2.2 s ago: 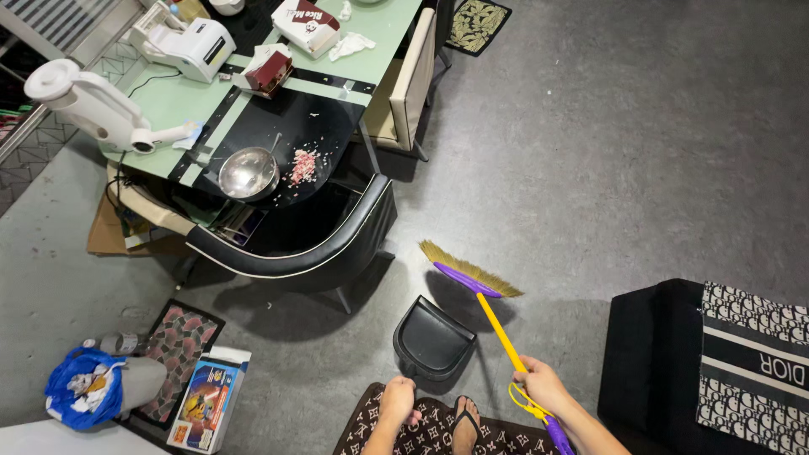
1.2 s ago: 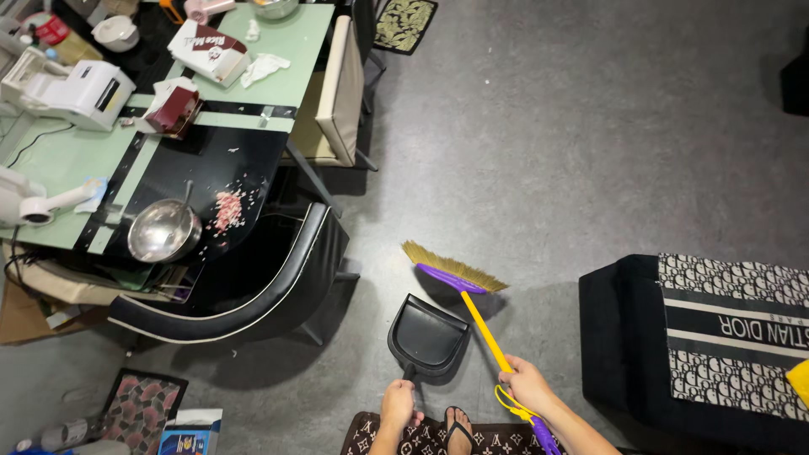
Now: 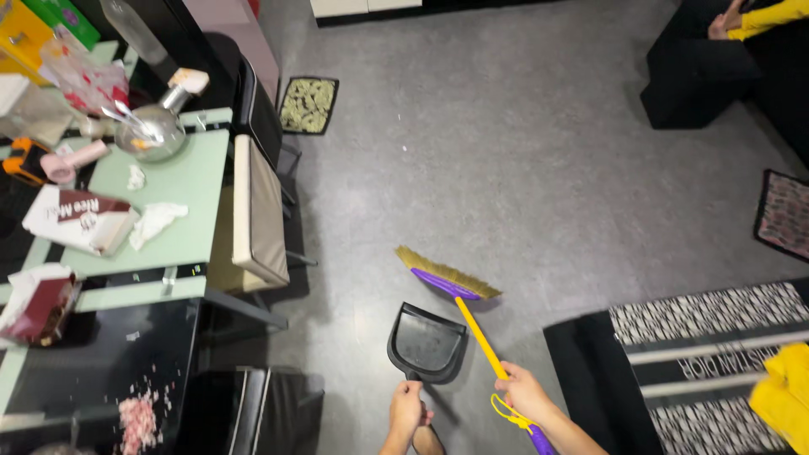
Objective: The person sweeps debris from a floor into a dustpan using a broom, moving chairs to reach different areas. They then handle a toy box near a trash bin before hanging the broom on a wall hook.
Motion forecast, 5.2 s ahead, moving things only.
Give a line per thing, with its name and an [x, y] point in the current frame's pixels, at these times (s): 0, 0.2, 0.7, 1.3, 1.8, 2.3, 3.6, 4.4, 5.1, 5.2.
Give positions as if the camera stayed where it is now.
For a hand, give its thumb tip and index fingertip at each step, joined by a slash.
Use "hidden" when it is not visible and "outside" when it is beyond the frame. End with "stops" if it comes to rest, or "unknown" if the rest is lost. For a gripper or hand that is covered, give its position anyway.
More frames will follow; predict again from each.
broom with yellow and purple handle: [465, 311] [465, 274] [475, 183] [454, 98] [441, 78] [426, 73] [420, 125] [388, 125] [307, 74] [301, 72]
black long-handled dustpan: [426, 344] [423, 317] [419, 240] [409, 163] [400, 132] [401, 117] [386, 136] [349, 145] stops
left hand: [416, 382]/[421, 387] [416, 341]/[419, 347] [414, 234]/[418, 241] [412, 153]/[412, 162] [414, 126]/[406, 127] [409, 110]/[404, 111] [395, 124]/[390, 125] [376, 161]/[357, 160] [330, 78]/[310, 74] [310, 63]/[302, 68]
right hand: [498, 386]/[502, 364] [492, 344]/[494, 327] [499, 230]/[500, 223] [478, 133]/[480, 130] [457, 105]/[457, 104] [440, 90]/[439, 93] [464, 115]/[455, 120] [433, 107]/[425, 113] [314, 67]/[313, 76] [308, 71]/[305, 82]

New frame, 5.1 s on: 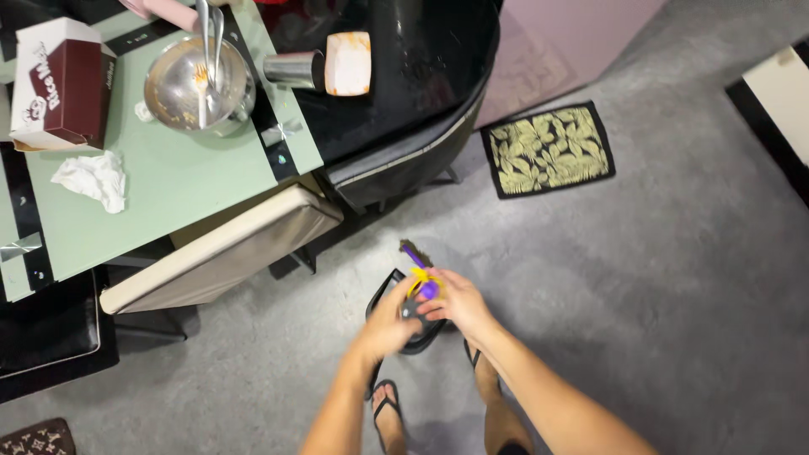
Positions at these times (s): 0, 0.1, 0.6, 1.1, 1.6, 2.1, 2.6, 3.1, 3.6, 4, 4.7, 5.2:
broom with yellow and purple handle: [420, 268] [411, 261] [394, 239] [395, 266] [429, 247] [463, 254] [445, 190] [416, 166] [456, 241] [480, 249] [436, 295] [435, 185]
black long-handled dustpan: [389, 310] [389, 310] [389, 310] [389, 310] [389, 310] [389, 310] [389, 310] [395, 311] [414, 304] [419, 304] [419, 307] [391, 335]
black leather chair with white piping: [407, 158] [407, 158] [407, 154] [470, 150] [605, 209] [644, 223] stops
left hand: [415, 324]/[419, 274] [419, 283]/[414, 263] [394, 249]/[390, 241] [394, 285]/[389, 279] [463, 311]/[459, 286] [536, 329]/[542, 319] [434, 317]/[409, 288] [377, 384]/[374, 359] [410, 356]/[404, 341] [423, 345]/[416, 330] [424, 355]/[416, 341] [396, 406]/[386, 389]
right hand: [438, 276]/[425, 275] [422, 268]/[407, 266] [416, 158]/[401, 118] [510, 162]/[494, 151] [698, 290]/[665, 263] [496, 288]/[495, 304] [503, 251]/[500, 253] [444, 204]/[443, 203] [516, 275]/[518, 274] [577, 310]/[569, 293] [507, 324]/[506, 330] [491, 241]/[485, 234]

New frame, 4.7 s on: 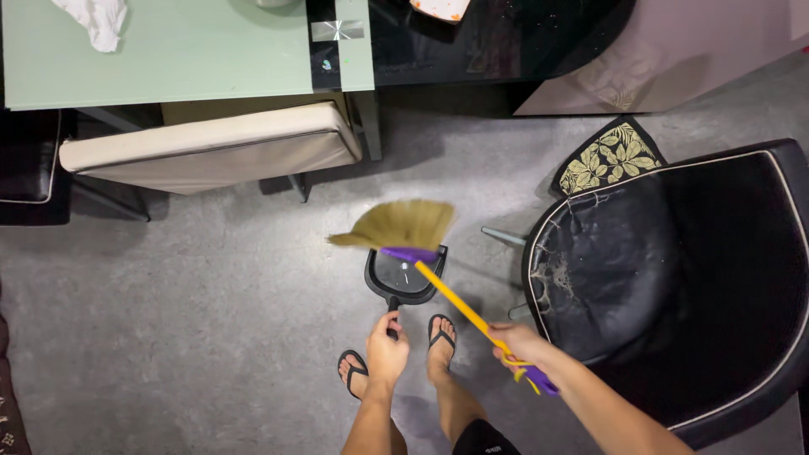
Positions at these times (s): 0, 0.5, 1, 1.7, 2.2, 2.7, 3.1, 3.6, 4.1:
broom with yellow and purple handle: [430, 274] [476, 160] [426, 250] [345, 355] [355, 324] [412, 331] [453, 326] [400, 316] [395, 318]
black long-handled dustpan: [403, 276] [364, 293] [355, 298] [352, 312] [354, 303] stops
black leather chair with white piping: [664, 278] [664, 278] [664, 278] [664, 278] [664, 278] [670, 289] [623, 263] [569, 209] [514, 140]
left hand: [400, 332]/[397, 314] [354, 371]/[349, 351] [339, 375]/[339, 352] [324, 403]/[299, 370] [386, 346]/[389, 334] [422, 354]/[421, 351] [456, 352]/[454, 350] [413, 351]/[415, 346] [405, 352]/[405, 348]
right hand: [492, 329]/[489, 334] [512, 243]/[506, 232] [451, 316]/[447, 313] [417, 416]/[409, 406] [469, 345]/[458, 332] [705, 395]/[758, 415] [641, 369]/[695, 391] [565, 299]/[620, 317] [506, 180]/[553, 205]

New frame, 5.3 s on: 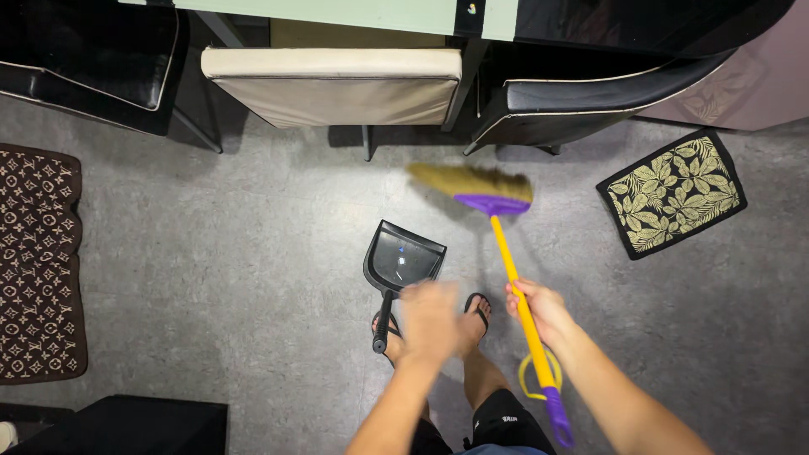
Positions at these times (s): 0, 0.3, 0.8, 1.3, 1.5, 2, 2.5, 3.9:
broom with yellow and purple handle: [501, 235] [487, 227] [453, 296] [515, 260] [513, 255] [493, 298] [498, 258] [443, 245]
black long-handled dustpan: [403, 262] [403, 263] [393, 268] [419, 290] stops
cream leather chair: [334, 81] [334, 81] [334, 81] [334, 81] [334, 81] [334, 81] [336, 82] [267, 248]
left hand: [468, 319]/[453, 286] [391, 347]/[386, 320] [386, 336]/[391, 324] [408, 384]/[415, 368] [433, 387]/[420, 353] [405, 277]/[394, 261] [404, 142]/[416, 98] [262, 360]/[267, 335]
right hand: [519, 283]/[512, 283] [487, 272]/[484, 270] [498, 331]/[489, 330] [559, 329]/[557, 315] [549, 327]/[553, 308] [528, 350]/[526, 335] [527, 323]/[525, 298] [467, 271]/[460, 264]

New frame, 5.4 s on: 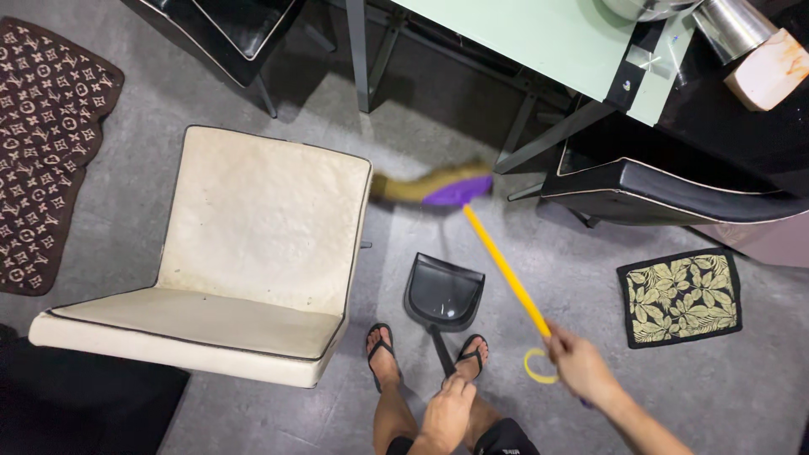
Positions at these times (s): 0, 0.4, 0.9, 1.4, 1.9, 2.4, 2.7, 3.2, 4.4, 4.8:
broom with yellow and purple handle: [478, 225] [466, 153] [457, 305] [532, 287] [462, 396] [481, 329] [408, 419] [501, 403] outside [371, 384]
black long-handled dustpan: [442, 294] [427, 287] [426, 297] [411, 308] [411, 324] [362, 355] [355, 360] [348, 362] [362, 352] [362, 352]
left hand: [465, 401]/[469, 392] [448, 379]/[457, 364] [458, 370]/[453, 349] [407, 404]/[409, 389] [419, 411]/[422, 391] outside outside outside outside/[152, 422] [104, 359]/outside
right hand: [544, 334]/[540, 320] [479, 208]/[477, 204] [524, 388]/[520, 377] [557, 388]/[550, 375] outside [489, 401]/[488, 390] outside outside outside [294, 407]/[334, 364]

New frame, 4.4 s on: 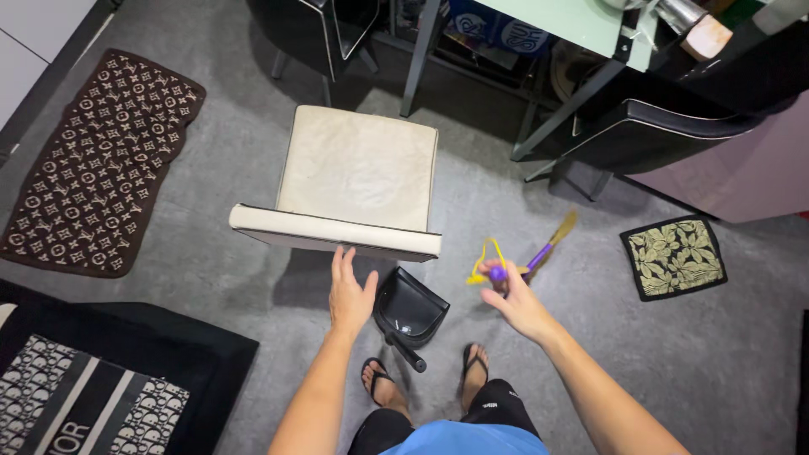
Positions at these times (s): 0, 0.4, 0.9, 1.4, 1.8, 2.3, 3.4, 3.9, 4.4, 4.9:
broom with yellow and purple handle: [527, 267] [489, 235] [501, 211] [560, 204] [565, 183] [563, 180] [540, 229] [520, 272] [476, 274] [463, 281]
cream leather chair: [351, 187] [358, 191] [393, 181] [480, 132] [504, 95] [496, 82] [508, 95] stops
left hand: [375, 276]/[350, 250] [302, 220]/[239, 206] [356, 208]/[305, 192] [473, 152]/[420, 123] [509, 80]/[461, 71] [540, 63]/[498, 85] [398, 298]/[393, 276] [433, 387]/[423, 343] [427, 356]/[424, 350] [423, 367]/[414, 358]
right hand: [484, 290]/[487, 271] [433, 258]/[457, 230] [480, 244]/[494, 232] [609, 213]/[610, 214] [583, 197]/[580, 202] [568, 194]/[564, 199] [555, 262]/[540, 264] [545, 350]/[539, 342] [491, 329]/[493, 327] [537, 358]/[530, 336]

